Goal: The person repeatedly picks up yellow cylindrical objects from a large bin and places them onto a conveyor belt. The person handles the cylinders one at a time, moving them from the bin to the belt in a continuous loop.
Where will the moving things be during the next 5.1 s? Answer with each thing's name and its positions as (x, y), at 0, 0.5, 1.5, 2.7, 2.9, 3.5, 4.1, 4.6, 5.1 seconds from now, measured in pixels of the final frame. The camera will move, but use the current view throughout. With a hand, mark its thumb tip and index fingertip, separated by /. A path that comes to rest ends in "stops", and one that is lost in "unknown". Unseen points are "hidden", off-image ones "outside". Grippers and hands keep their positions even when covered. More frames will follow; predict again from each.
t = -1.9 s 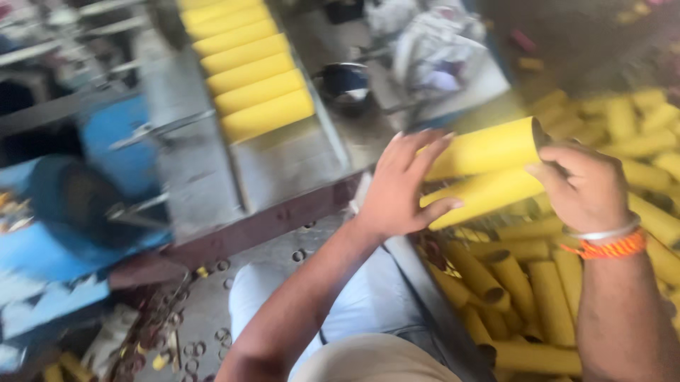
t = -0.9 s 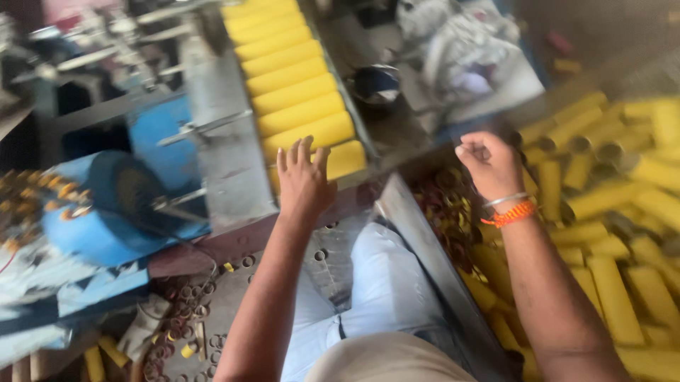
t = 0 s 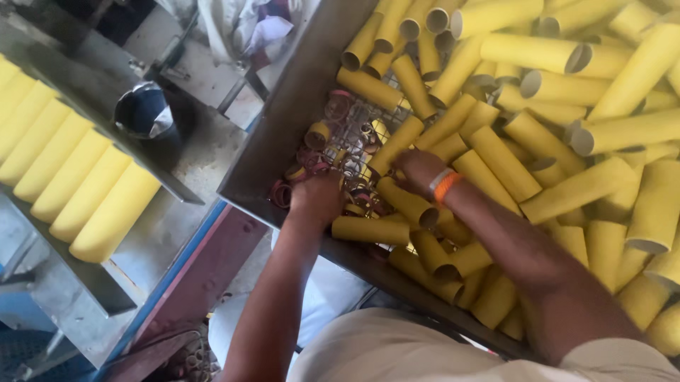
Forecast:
pair of yellow cardboard tubes: hidden (417, 206) (160, 201) (100, 179) stops
pair of yellow cardboard tubes: hidden hidden hidden hidden (434, 174) (395, 162) (281, 130) (131, 210) (93, 199)
left hand: (347, 195)/(336, 183) (334, 136)/(332, 135) (203, 213)/(149, 182) (330, 191)/(318, 158) (328, 190)/(315, 158) (333, 186)/(318, 160) (312, 197)/(258, 154) (174, 228)/(133, 207) (234, 208)/(204, 184)
right hand: (397, 182)/(392, 167) (425, 207)/(415, 195) (184, 159)/(157, 149) (397, 194)/(388, 178) (426, 137)/(431, 122) (402, 129)/(404, 111) (351, 80)/(344, 64) (147, 161)/(128, 145) (402, 166)/(396, 152)

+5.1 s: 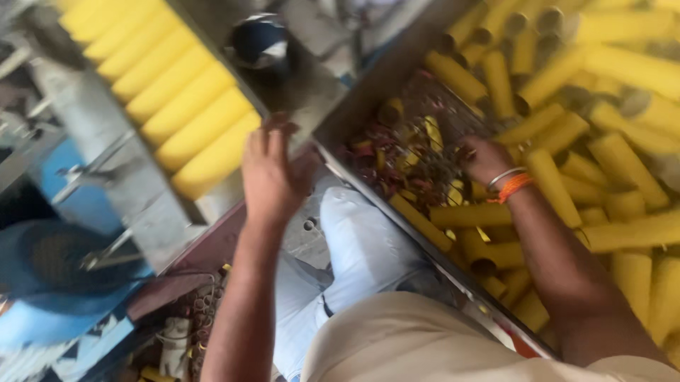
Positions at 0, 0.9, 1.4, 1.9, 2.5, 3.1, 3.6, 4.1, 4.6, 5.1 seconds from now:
pair of yellow cardboard tubes: hidden hidden (385, 157) (211, 137) (191, 123) stops
pair of yellow cardboard tubes: hidden hidden hidden hidden hidden hidden (475, 151) (310, 122) (221, 154) (217, 139)
left hand: (311, 161)/(292, 130) (415, 161)/(411, 134) (386, 190)/(333, 102) (259, 176)/(198, 110) (333, 160)/(324, 105) (404, 152)/(400, 137) (409, 147)/(401, 125) (355, 175)/(300, 123) (255, 176)/(210, 150) (347, 165)/(325, 116)
right hand: (460, 161)/(456, 147) (399, 207)/(387, 187) (414, 144)/(406, 90) (223, 118)/(223, 88) (465, 146)/(477, 145) (408, 123)/(401, 97) (466, 115)/(465, 108) (382, 74)/(382, 67) (266, 103)/(259, 94) (476, 168)/(482, 146)

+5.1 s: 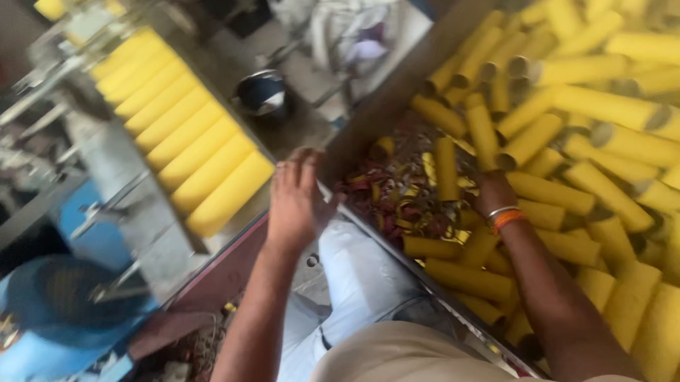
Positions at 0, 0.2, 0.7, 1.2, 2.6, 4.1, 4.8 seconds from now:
pair of yellow cardboard tubes: hidden hidden hidden (459, 185) (282, 122) (212, 168) (175, 142)
left hand: (337, 191)/(316, 148) (413, 191)/(398, 148) (403, 177)/(401, 171) (418, 183)/(412, 175) (292, 185)/(250, 150) (275, 183)/(270, 163) (384, 178)/(373, 157)
right hand: (462, 194)/(466, 173) (474, 182)/(481, 168) (450, 134)/(454, 126) (431, 146)/(431, 144) (279, 80)/(270, 65) (440, 155)/(440, 148) (387, 171)/(387, 159)

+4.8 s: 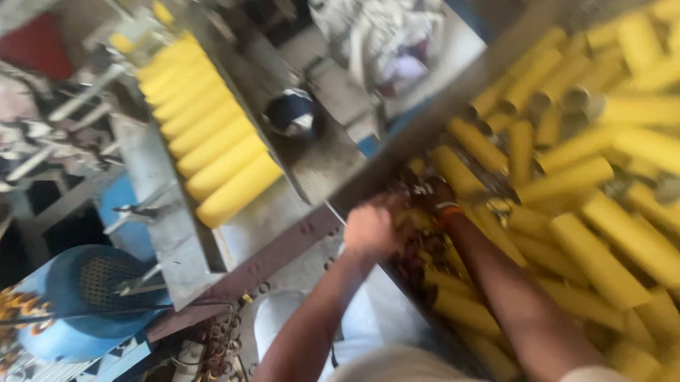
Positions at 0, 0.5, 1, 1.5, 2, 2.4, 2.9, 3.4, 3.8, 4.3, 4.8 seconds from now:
short yellow cardboard tube: hidden hidden hidden hidden (299, 153) (237, 178) hidden hidden hidden hidden hidden
yellow cardboard tube: hidden hidden hidden (456, 232) (377, 217) (282, 213) (251, 192) (216, 154) stops
pair of yellow cardboard tubes: hidden hidden hidden hidden hidden hidden hidden hidden hidden (491, 229) (244, 188)
left hand: (411, 219)/(403, 194) (415, 212)/(409, 202) (415, 216)/(408, 204) (417, 217)/(410, 186) (305, 186)/(275, 142) (249, 180)/(223, 158) (264, 202)/(257, 170) (402, 215)/(406, 186) (421, 219)/(416, 198) (423, 229)/(417, 192) (294, 191)/(265, 166)
right hand: (419, 195)/(420, 182) (447, 216)/(443, 199) (415, 191)/(419, 172) (431, 170)/(432, 163) (420, 112)/(439, 103) (302, 121)/(310, 118) (407, 135)/(409, 133) (494, 217)/(492, 196) (468, 201)/(462, 194) (496, 181)/(488, 170) (276, 132)/(270, 114)

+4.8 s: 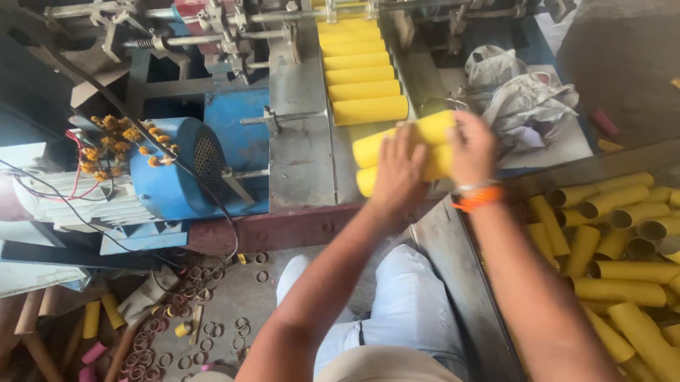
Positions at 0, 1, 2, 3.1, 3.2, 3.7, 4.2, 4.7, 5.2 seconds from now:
pair of yellow cardboard tubes: (407, 153) (371, 106) (371, 106) (371, 106) (371, 106) (371, 106) (371, 106) hidden hidden
pair of yellow cardboard tubes: hidden hidden (549, 174) (370, 129) stops
pair of yellow cardboard tubes: hidden hidden hidden hidden hidden hidden (519, 321) (461, 151) (370, 161)
left hand: (425, 179)/(423, 148) (508, 253)/(508, 229) (491, 234)/(477, 184) (500, 264)/(507, 227) (507, 276)/(509, 243) (513, 281)/(511, 257) (517, 273)/(523, 243) (471, 212)/(467, 161) (367, 191)/(368, 154)
right hand: (449, 128)/(452, 113) (461, 294)/(459, 283) (611, 180)/(611, 167) (523, 314)/(519, 304) (500, 326)/(497, 311) (486, 335)/(476, 306) (503, 297)/(495, 290) (524, 145)/(525, 130) (453, 150)/(463, 147)

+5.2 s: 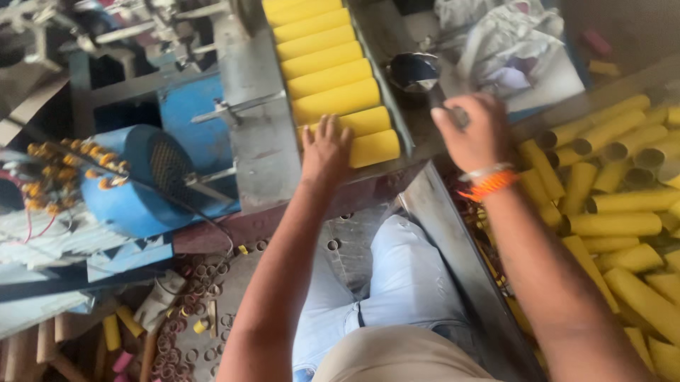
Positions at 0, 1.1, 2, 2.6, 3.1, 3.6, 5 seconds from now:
pair of yellow cardboard tubes: (351, 139) (340, 88) stops
pair of yellow cardboard tubes: hidden hidden (523, 256) (396, 136) (358, 136) (333, 97) (333, 97)
left hand: (353, 170)/(348, 130) (505, 215)/(497, 205) (516, 219)/(513, 203) (423, 181)/(411, 135) (348, 158)/(344, 127) (498, 217)/(501, 194) (374, 155)/(368, 125)
right hand: (438, 116)/(449, 110) (498, 194)/(535, 175) (538, 233)/(532, 218) (443, 116)/(444, 91) (491, 140)/(495, 128) (487, 256)/(487, 235) (393, 109)/(393, 92)

